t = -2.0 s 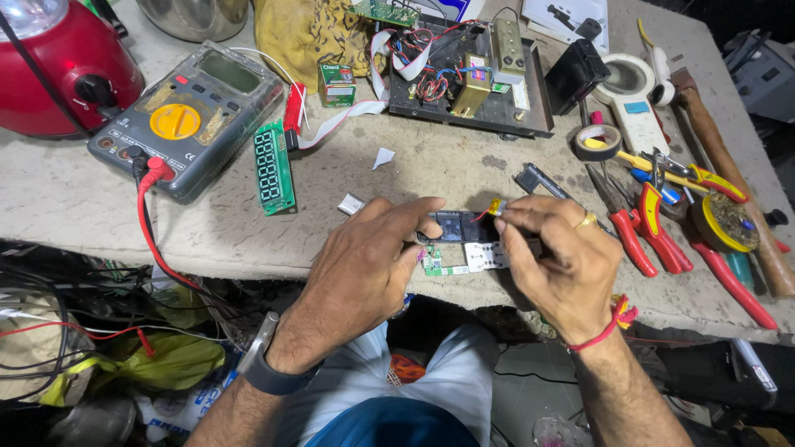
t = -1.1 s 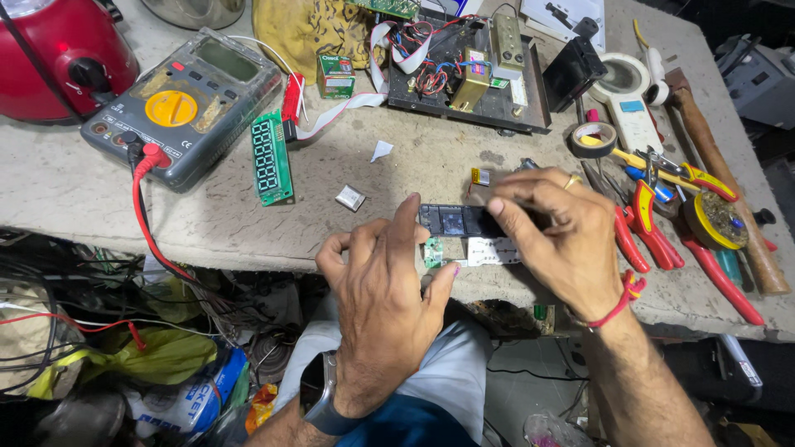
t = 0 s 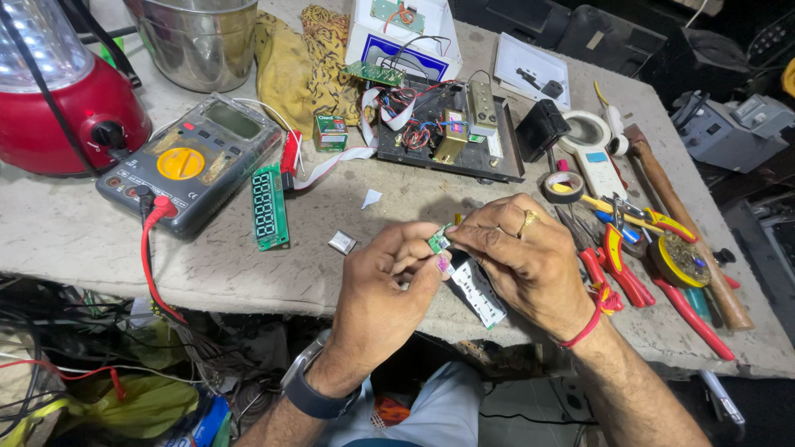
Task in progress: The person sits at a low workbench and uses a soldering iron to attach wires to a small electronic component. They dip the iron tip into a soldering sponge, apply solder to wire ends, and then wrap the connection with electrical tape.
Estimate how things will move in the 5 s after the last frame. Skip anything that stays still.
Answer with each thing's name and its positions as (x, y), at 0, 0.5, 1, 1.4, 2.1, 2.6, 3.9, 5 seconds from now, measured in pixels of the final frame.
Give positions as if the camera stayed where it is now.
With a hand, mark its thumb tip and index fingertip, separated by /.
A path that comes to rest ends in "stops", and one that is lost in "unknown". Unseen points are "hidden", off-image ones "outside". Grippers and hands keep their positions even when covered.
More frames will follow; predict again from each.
white and green remote circuit board: (472, 286) (467, 287) (467, 286) (467, 295) (464, 295) (467, 292) (462, 289) (467, 201)
left hand: (438, 261)/(436, 231) (440, 260)/(433, 233) (440, 258)/(433, 235) (440, 262)/(431, 234) (435, 260)/(429, 236) (435, 259)/(428, 233) (438, 261)/(431, 239) (401, 211)/(383, 185)
right hand: (471, 250)/(451, 230) (458, 250)/(459, 236) (463, 256)/(442, 237) (460, 254)/(453, 236) (449, 259)/(446, 234) (451, 256)/(449, 234) (469, 249)/(478, 241) (475, 171)/(485, 166)

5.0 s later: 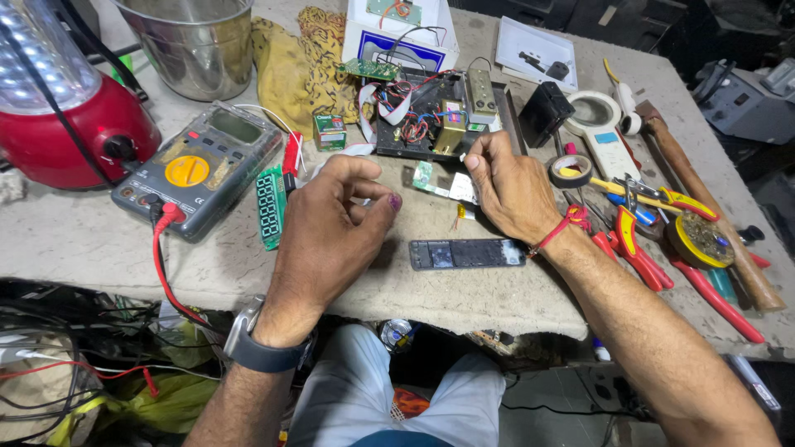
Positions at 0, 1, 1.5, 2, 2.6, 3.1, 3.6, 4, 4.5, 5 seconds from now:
white and green remote circuit board: (460, 187) (454, 167) (448, 161) (455, 163) (459, 162) (457, 155) stops
left hand: (389, 203)/(371, 178) (451, 173)/(456, 161) (444, 169)/(446, 155) (450, 186)/(449, 180) (445, 188)/(436, 184) (445, 186)/(437, 182) (439, 183)/(435, 178) (440, 190)/(440, 188) (441, 189)/(437, 193) (446, 197)/(443, 196)
right hand: (466, 156)/(477, 150) (472, 176)/(462, 183) (470, 183)/(462, 184) (464, 188)/(461, 193) (473, 182)/(469, 175) (462, 209)/(461, 195) (453, 218)/(447, 211) (459, 208)/(453, 206) (458, 218)/(452, 220) (457, 209)/(466, 213)

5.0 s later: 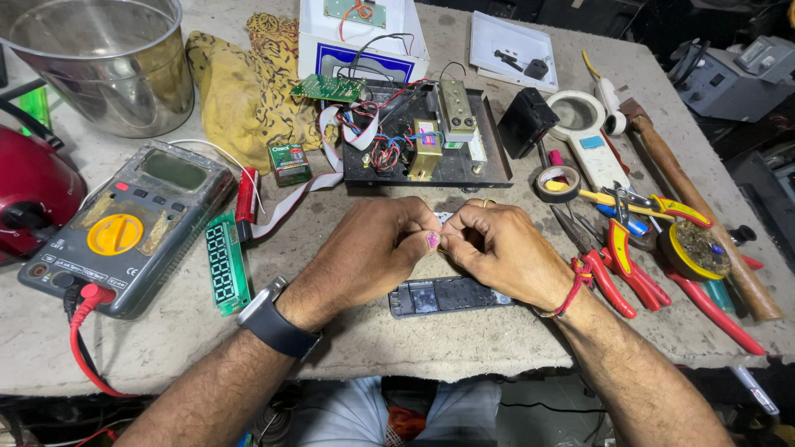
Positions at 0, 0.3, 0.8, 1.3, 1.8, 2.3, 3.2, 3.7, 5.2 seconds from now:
left hand: (434, 241)/(430, 238) (431, 241)/(429, 235) (433, 246)/(434, 242) (437, 235)/(439, 229) (448, 231)/(439, 224) (418, 184)/(411, 177) (450, 234)/(440, 224) (460, 236)/(445, 225) (465, 223)/(469, 213)
right hand: (445, 244)/(456, 247) (445, 255)/(450, 239) (451, 244)/(468, 212) (459, 234)/(477, 195) (469, 227)/(506, 185) (482, 227)/(515, 177) (467, 224)/(513, 205) (468, 238)/(522, 215) (679, 252)/(773, 225)

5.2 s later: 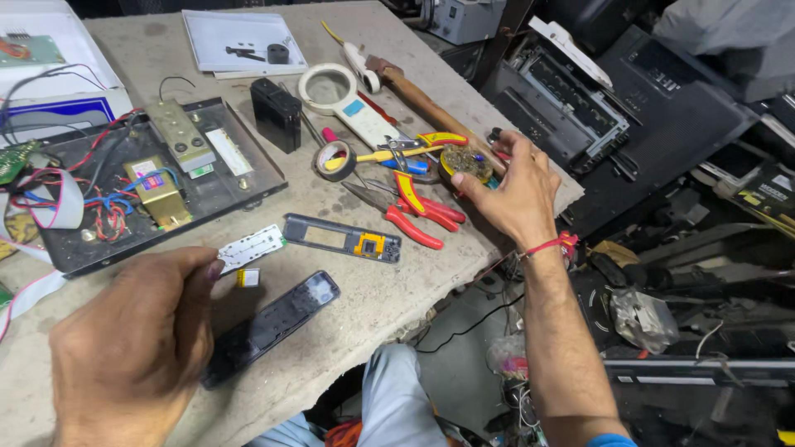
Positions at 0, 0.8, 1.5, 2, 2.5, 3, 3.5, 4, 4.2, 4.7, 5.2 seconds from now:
round yellow soldering flux tin: (466, 166) (495, 180) (355, 250) (311, 267) (309, 272) (314, 271) (314, 266) (422, 214) (453, 193) (386, 202) (367, 197)
left hand: (211, 265)/(205, 254) (206, 282)/(199, 267) (255, 259)/(251, 258) (248, 260)/(234, 260) (258, 261)/(240, 260) (258, 260)/(250, 253) (259, 255)/(249, 251) (253, 258)/(242, 256) (250, 255)/(238, 252) (209, 252)/(197, 251) (198, 260)/(192, 256)
right hand: (455, 183)/(504, 133) (472, 213)/(500, 140) (318, 307)/(376, 211) (272, 315)/(308, 228) (269, 320)/(301, 238) (273, 324)/(300, 235) (276, 309)/(309, 232) (377, 232)/(451, 171) (418, 201)/(481, 156) (370, 237)/(412, 159) (380, 228)/(416, 161)

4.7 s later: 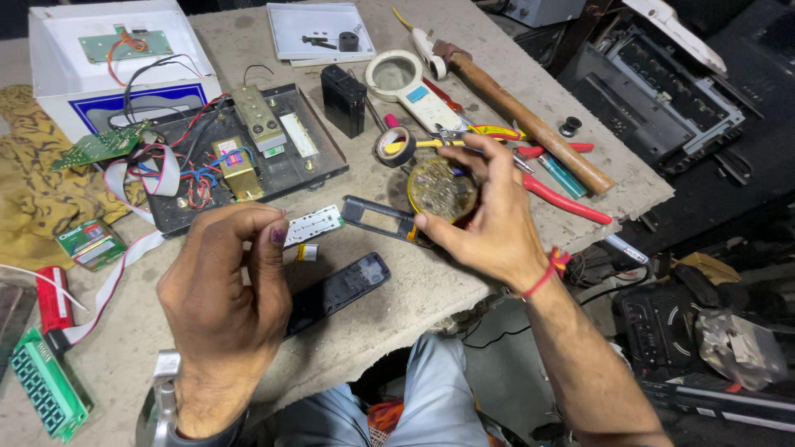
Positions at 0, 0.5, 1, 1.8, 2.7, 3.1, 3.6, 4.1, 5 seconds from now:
round yellow soldering flux tin: (442, 190) (417, 181) stops
grey soldering iron: (626, 250) (626, 250) (652, 257) (693, 269) (525, 131) (534, 123) (532, 122) stops
left hand: (273, 225)/(262, 223) (263, 232)/(258, 228) (437, 239)/(437, 220) (293, 244)/(286, 242) (254, 259)/(255, 231) (266, 272)/(267, 231) (269, 266)/(268, 234) (267, 263)/(267, 233) (272, 255)/(263, 231)
right hand: (423, 224)/(473, 146) (434, 216)/(478, 147) (752, 304)/(745, 300) (733, 272)/(700, 272) (491, 132)/(506, 137) (512, 120)/(524, 130) (505, 118)/(519, 134) (504, 115)/(519, 137) (502, 109)/(518, 130)

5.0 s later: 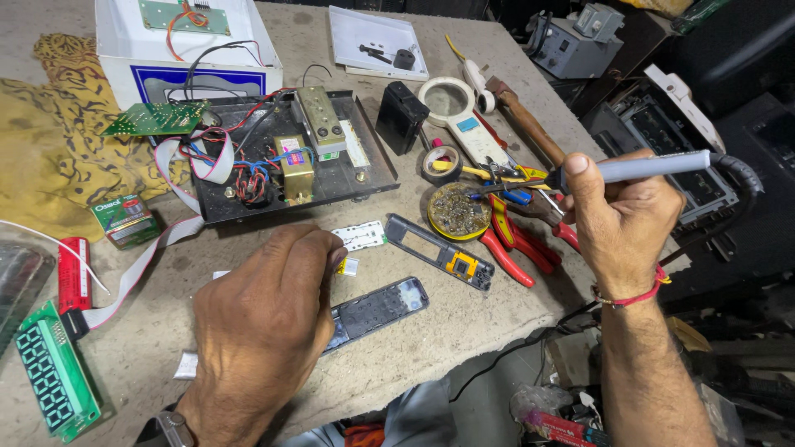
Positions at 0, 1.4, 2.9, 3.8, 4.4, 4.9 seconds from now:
grey soldering iron: (611, 171) (574, 246) (557, 270) (588, 265) (562, 273) (549, 259)
left hand: (328, 270)/(328, 244) (316, 278)/(317, 245) (346, 267)/(329, 281) (337, 262)/(339, 264) (320, 289)/(311, 289) (313, 305)/(303, 295)
right hand: (577, 157)/(586, 180) (539, 229)/(566, 241) (545, 252)/(538, 262) (584, 252)/(562, 256) (556, 257)/(546, 269) (556, 272)/(534, 232)

